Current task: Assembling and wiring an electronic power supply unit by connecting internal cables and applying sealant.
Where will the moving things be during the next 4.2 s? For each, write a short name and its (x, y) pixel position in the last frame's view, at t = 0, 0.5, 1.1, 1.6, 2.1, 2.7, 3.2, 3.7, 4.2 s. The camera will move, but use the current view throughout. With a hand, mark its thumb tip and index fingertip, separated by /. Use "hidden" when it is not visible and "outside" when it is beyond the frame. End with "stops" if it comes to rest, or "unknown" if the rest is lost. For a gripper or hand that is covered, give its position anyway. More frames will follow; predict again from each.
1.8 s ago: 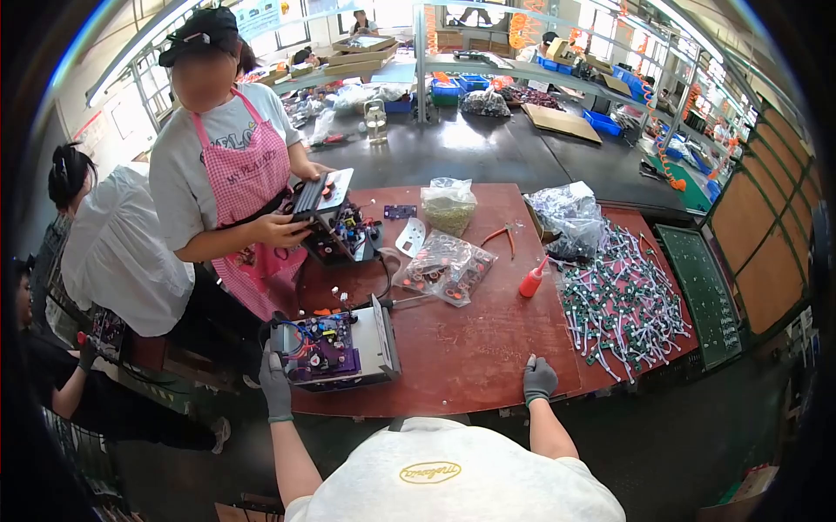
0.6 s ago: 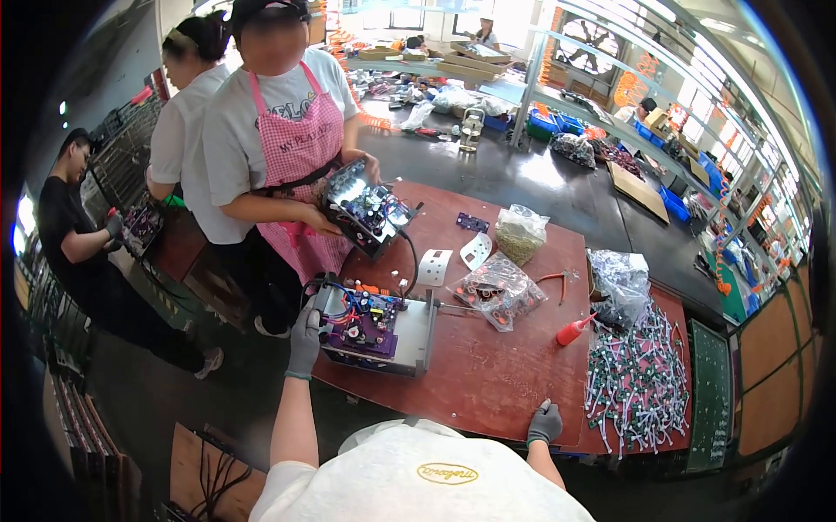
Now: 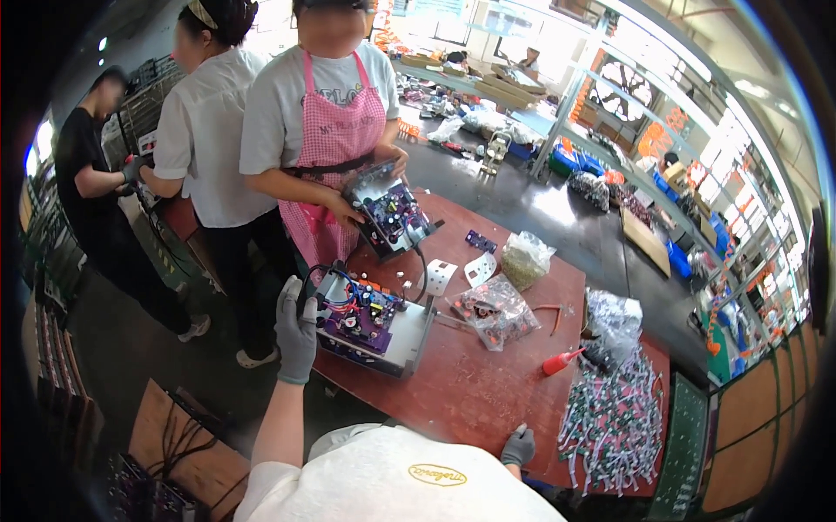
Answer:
open power supply unit: (389, 213) (389, 213) (389, 213) (471, 238) (482, 247) (576, 316) (575, 421) (520, 428) (480, 435)
left hand: (310, 301)/(297, 283) (327, 297)/(318, 276) (335, 260)/(325, 245) (427, 196)/(415, 172) (453, 206)/(454, 182) (563, 300)/(560, 243) (544, 420)/(536, 387) (479, 447)/(456, 429) (429, 460)/(408, 450)
right hand: (524, 427)/(520, 438) (536, 358)/(541, 352) (527, 264)/(516, 261) (506, 267)/(487, 264) (510, 287)/(492, 279) (586, 352)/(574, 337) (601, 407)/(595, 395) (551, 398)/(532, 392) (511, 399)/(470, 410)

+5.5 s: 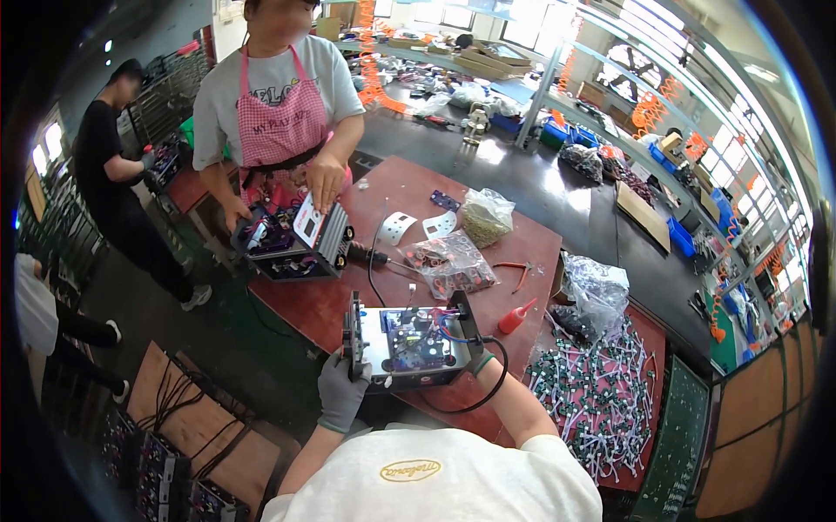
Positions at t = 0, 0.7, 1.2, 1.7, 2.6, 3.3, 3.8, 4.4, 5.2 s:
open power supply unit: (410, 342) (432, 343) (441, 339) (449, 335) (446, 338) (436, 332) (407, 336) (395, 335) (399, 320)
black power cable: (464, 411) (464, 411) (464, 411) (464, 411) (371, 352) (307, 328) (255, 407) (341, 393) (350, 406)
left hand: (367, 366)/(354, 355) (402, 374)/(386, 347) (445, 379)/(437, 345) (376, 333)/(381, 316) (366, 286)/(344, 267) (310, 279)/(310, 287) (235, 383)/(246, 382) (327, 343)/(332, 328) (348, 373)/(353, 364)
right hand: (442, 309)/(424, 312) (427, 376)/(431, 356) (468, 361)/(469, 364) (493, 353)/(491, 368) (479, 356)/(472, 371) (449, 341)/(449, 358) (330, 335)/(340, 340) (460, 361)/(476, 347) (462, 315)/(460, 304)

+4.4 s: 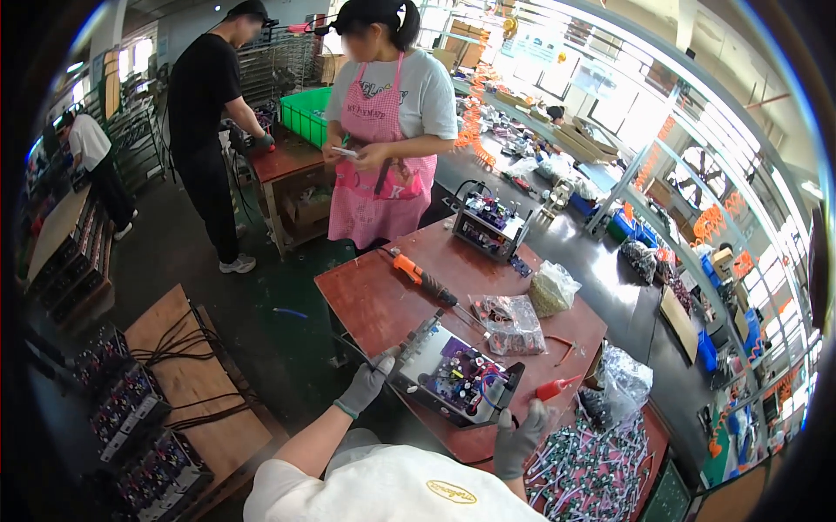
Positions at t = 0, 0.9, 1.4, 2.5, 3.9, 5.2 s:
open power supply unit: (455, 373) (461, 361) (462, 366) (463, 373) (468, 386) (466, 383)
black power cable: (411, 411) (419, 426) (483, 426) (512, 452) (403, 350) (474, 359)
left hand: (388, 360)/(395, 348) (400, 394)/(405, 387) (383, 328)/(390, 316) (406, 373)/(403, 351) (361, 351)/(366, 347) (443, 328)/(445, 311)
right hand: (508, 413)/(526, 404) (517, 373)/(517, 363) (516, 395)/(522, 390) (496, 408)/(503, 414) (511, 376)/(512, 370) (490, 349)/(486, 354)

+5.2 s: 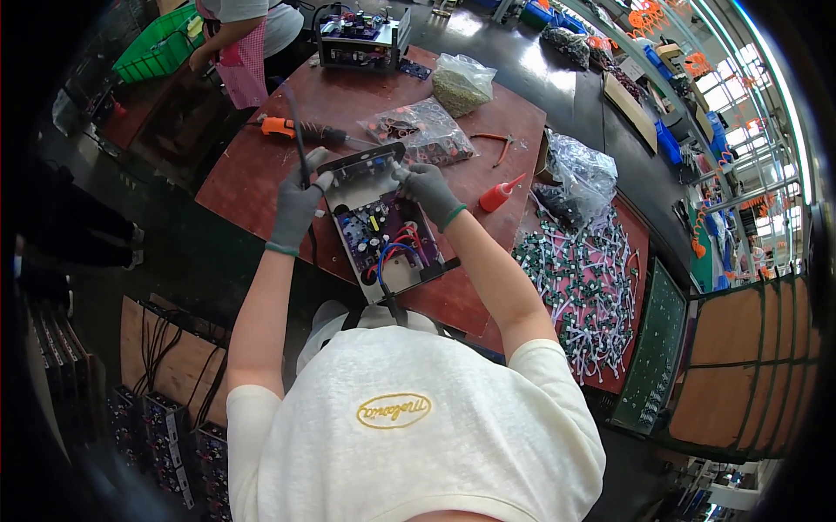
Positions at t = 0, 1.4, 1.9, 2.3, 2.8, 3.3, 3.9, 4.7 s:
black power cable: (311, 222) (318, 164) (318, 158) (319, 161) (295, 171) (295, 324) hidden hidden
left hand: (323, 175)/(319, 154) (331, 175)/(332, 160) (329, 173)/(330, 156) (331, 175)/(331, 158) (311, 181)/(309, 169) (268, 292)/(258, 285) (336, 222)/(335, 208) (312, 221)/(327, 222)
right hand: (397, 172)/(394, 180) (388, 171)/(388, 177) (397, 172)/(409, 131) (394, 172)/(390, 144) (396, 169)/(398, 138) (408, 205)/(406, 197) (377, 227)/(392, 222) (351, 197)/(358, 210)

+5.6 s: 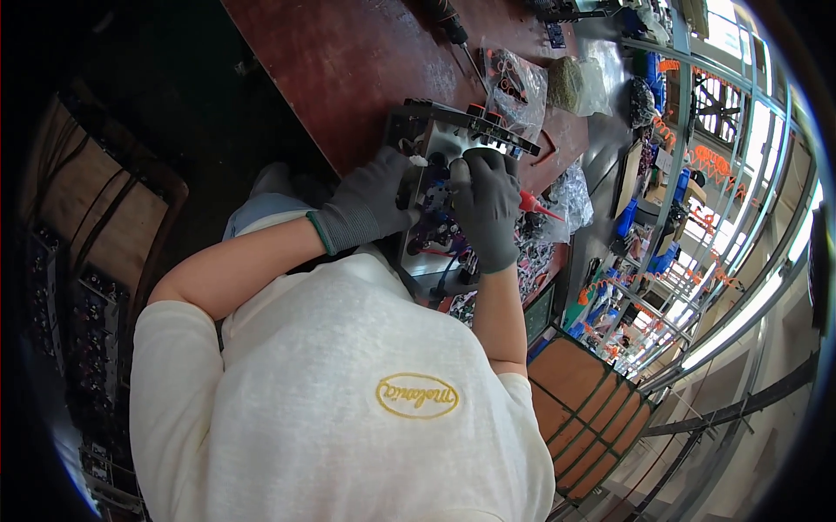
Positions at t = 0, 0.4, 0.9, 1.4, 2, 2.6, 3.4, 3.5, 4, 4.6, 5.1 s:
left hand: (408, 215)/(402, 165) (418, 184)/(413, 158) (413, 204)/(406, 159) (414, 152)/(403, 127) (412, 182)/(419, 144) (395, 138)/(401, 131) (397, 145)/(404, 135) (398, 146)/(404, 135) (403, 152)/(407, 143) (406, 152)/(411, 141) (408, 149)/(413, 141)
right hand: (462, 166)/(465, 163) (454, 160)/(459, 154) (455, 165)/(453, 161) (452, 164)/(452, 160) (502, 182)/(491, 161) (482, 213)/(497, 191) (470, 176)/(467, 151) (464, 181)/(460, 152) (464, 179)/(453, 156) (458, 179)/(454, 168) (457, 173)/(454, 159)

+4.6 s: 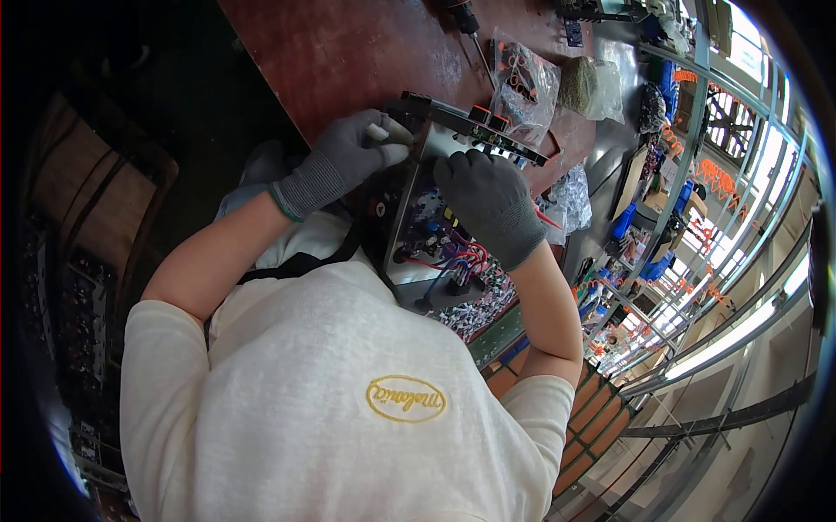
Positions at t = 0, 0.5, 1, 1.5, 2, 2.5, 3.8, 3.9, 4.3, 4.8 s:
left hand: (398, 151)/(404, 139) (400, 148)/(407, 138) (408, 140)/(406, 135) (412, 137)/(413, 136) (413, 135)/(417, 133) (401, 196)/(405, 145) (414, 141)/(419, 127) (411, 143)/(414, 121) (413, 211)/(409, 144) (409, 193)/(406, 137)
right hand: (453, 184)/(450, 171) (453, 178)/(450, 163) (451, 175)/(444, 156) (452, 173)/(444, 161) (463, 181)/(445, 161) (448, 166)/(445, 156) (467, 169)/(470, 157) (478, 171)/(482, 158) (516, 174)/(526, 154) (487, 179)/(505, 156)

